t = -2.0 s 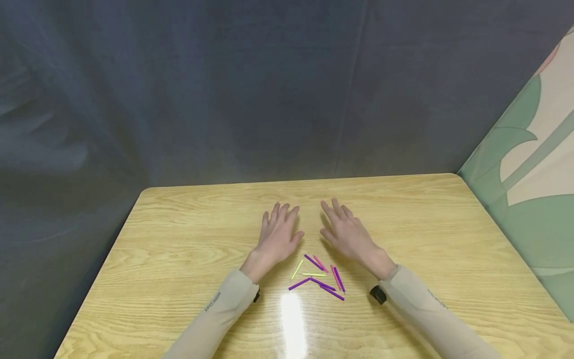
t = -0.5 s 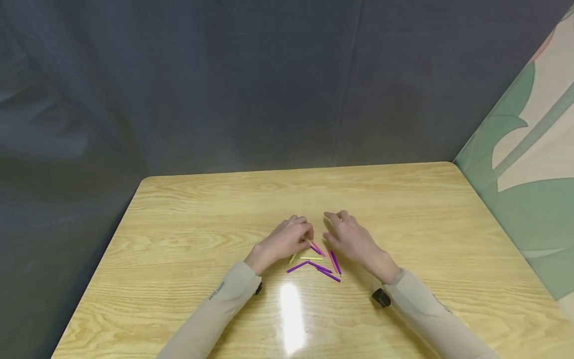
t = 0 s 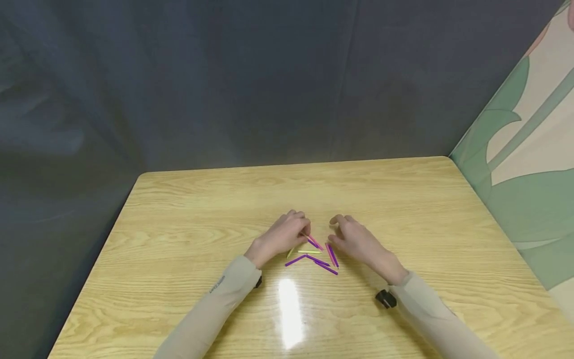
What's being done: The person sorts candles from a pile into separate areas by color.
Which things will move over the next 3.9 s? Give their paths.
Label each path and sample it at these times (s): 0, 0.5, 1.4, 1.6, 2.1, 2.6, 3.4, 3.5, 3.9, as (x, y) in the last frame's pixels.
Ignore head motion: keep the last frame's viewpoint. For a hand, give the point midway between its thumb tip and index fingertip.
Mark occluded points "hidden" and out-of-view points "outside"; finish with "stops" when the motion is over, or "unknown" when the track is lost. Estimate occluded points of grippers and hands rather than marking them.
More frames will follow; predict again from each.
purple candle: (310, 240) (312, 241) (312, 241) (309, 239) (301, 229) (297, 220) (295, 206) (294, 203) (291, 198)
left hand: (314, 239) (315, 239) (314, 240) (313, 239) (306, 231) (303, 222) (301, 207) (300, 204) (297, 199)
right hand: (336, 231) (340, 242) (340, 247) (339, 247) (340, 249) (343, 252) (337, 250) stops

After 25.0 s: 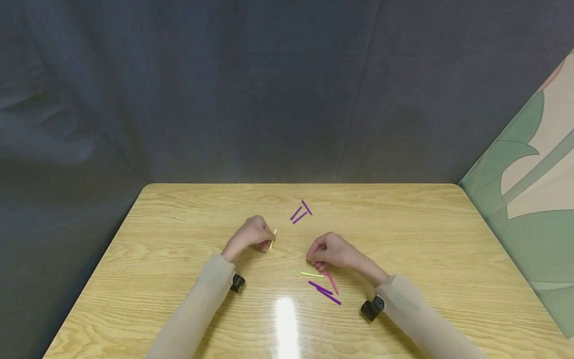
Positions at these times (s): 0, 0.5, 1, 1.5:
yellow candle: (273, 239) (270, 237) (266, 234) (264, 231)
left hand: (281, 241) (277, 238) (274, 235) (272, 232)
right hand: (316, 260) (314, 268) stops

